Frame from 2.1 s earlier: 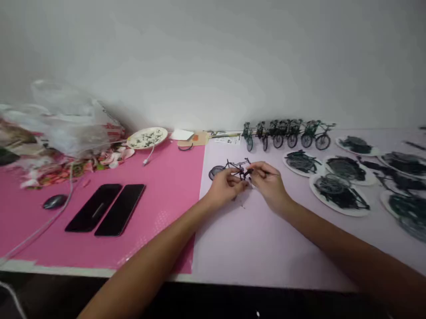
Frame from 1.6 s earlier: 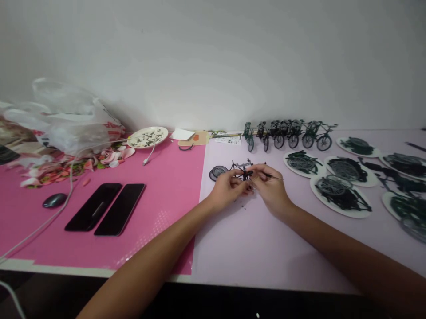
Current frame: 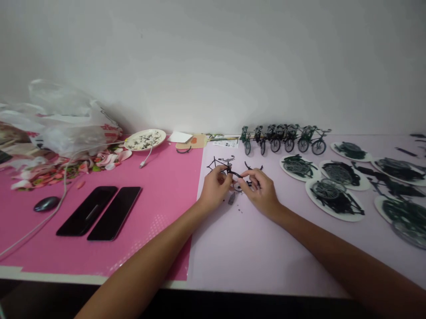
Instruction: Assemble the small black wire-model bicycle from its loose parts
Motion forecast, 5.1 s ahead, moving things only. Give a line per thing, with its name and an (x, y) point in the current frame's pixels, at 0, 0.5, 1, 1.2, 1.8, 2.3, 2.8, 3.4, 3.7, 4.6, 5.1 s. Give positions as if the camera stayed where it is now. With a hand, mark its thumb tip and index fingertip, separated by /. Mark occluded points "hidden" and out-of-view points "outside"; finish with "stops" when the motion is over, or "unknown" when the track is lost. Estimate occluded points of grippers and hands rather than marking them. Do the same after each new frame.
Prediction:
partly assembled black model bicycle frame: (223, 167) (223, 167) (222, 167) (224, 167) (233, 170) (236, 170) (234, 170) (225, 164) (222, 165) (224, 167) (227, 169)
left hand: (234, 175)/(230, 170) (232, 176)/(230, 169) (231, 177)/(229, 169) (233, 179)/(232, 170) (238, 184)/(239, 177) (236, 184)/(240, 178) (236, 184)/(239, 180) (230, 176)/(231, 171) stops
right hand: (240, 180)/(242, 179) (242, 177)/(240, 173) (241, 177)/(238, 174) (240, 178)/(238, 176) (240, 179)/(244, 182) (238, 181)/(244, 183) (238, 181)/(246, 184) (241, 180)/(241, 182) (238, 189)/(235, 190) (241, 187)/(240, 193) (243, 186)/(239, 193)

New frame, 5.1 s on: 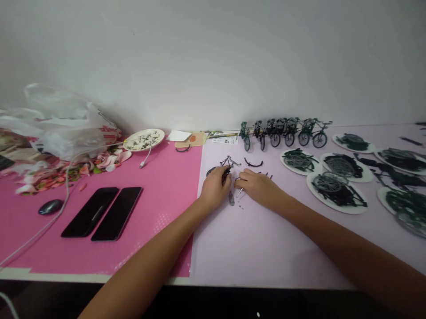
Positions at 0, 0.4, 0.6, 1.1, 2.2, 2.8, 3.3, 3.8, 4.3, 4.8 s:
partly assembled black model bicycle frame: (227, 166) (226, 165) (226, 165) (226, 166) (227, 169) (228, 174) (230, 176) (229, 177) (231, 177) (233, 177)
left hand: (229, 175)/(230, 167) (228, 175)/(229, 167) (228, 176)/(229, 167) (228, 178)/(229, 167) (231, 177)/(230, 171) (234, 179)/(234, 177) (238, 179)/(238, 175) (241, 178)/(237, 176) (240, 181)/(236, 181) (240, 181)/(241, 179)
right hand: (243, 182)/(240, 190) (241, 183)/(238, 190) (242, 183)/(238, 190) (242, 184)/(238, 190) (240, 178)/(239, 180) (242, 174)/(241, 176) stops

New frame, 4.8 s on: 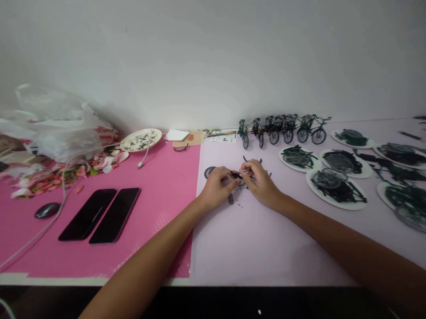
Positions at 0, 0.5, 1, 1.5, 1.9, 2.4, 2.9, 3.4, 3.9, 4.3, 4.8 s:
left hand: (239, 180)/(240, 178) (238, 179)/(241, 179) (239, 182)/(241, 183) (238, 178)/(241, 174) (236, 178)/(241, 173) (237, 178)/(242, 174) (237, 179)/(241, 174) (235, 179)/(241, 174) (235, 178)/(239, 173) (234, 173)/(235, 170) (238, 169)/(235, 168)
right hand: (242, 172)/(241, 173) (241, 173)/(240, 174) (241, 175)/(242, 177) (244, 172)/(243, 173) (243, 172)/(243, 174) (243, 174)/(243, 174) (242, 175)/(243, 175) (243, 175)/(244, 176) (243, 174)/(243, 174) (244, 172)/(244, 172) (249, 168)/(250, 169)

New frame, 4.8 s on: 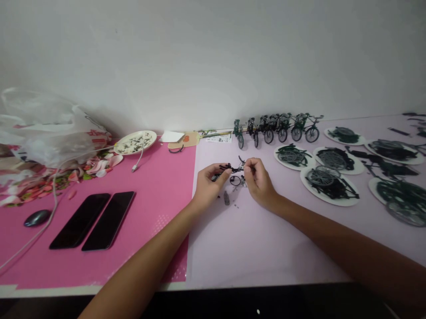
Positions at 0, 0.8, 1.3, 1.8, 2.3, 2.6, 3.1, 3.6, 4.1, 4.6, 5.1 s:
left hand: (233, 170)/(230, 169) (234, 170)/(228, 161) (236, 175)/(233, 170) (238, 177)/(235, 173) (240, 178)/(235, 173) (240, 179)/(236, 174) (240, 180)/(237, 174) (240, 180)/(237, 174) (239, 178)/(236, 170) (239, 176)/(239, 173) (239, 178)/(235, 173)

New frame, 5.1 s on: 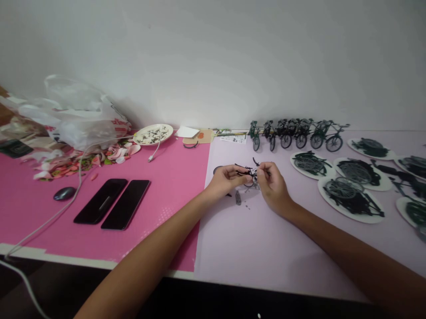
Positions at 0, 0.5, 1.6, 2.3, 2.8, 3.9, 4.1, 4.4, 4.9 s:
right hand: (257, 170)/(258, 172) (254, 171)/(254, 173) (251, 172)/(250, 174) stops

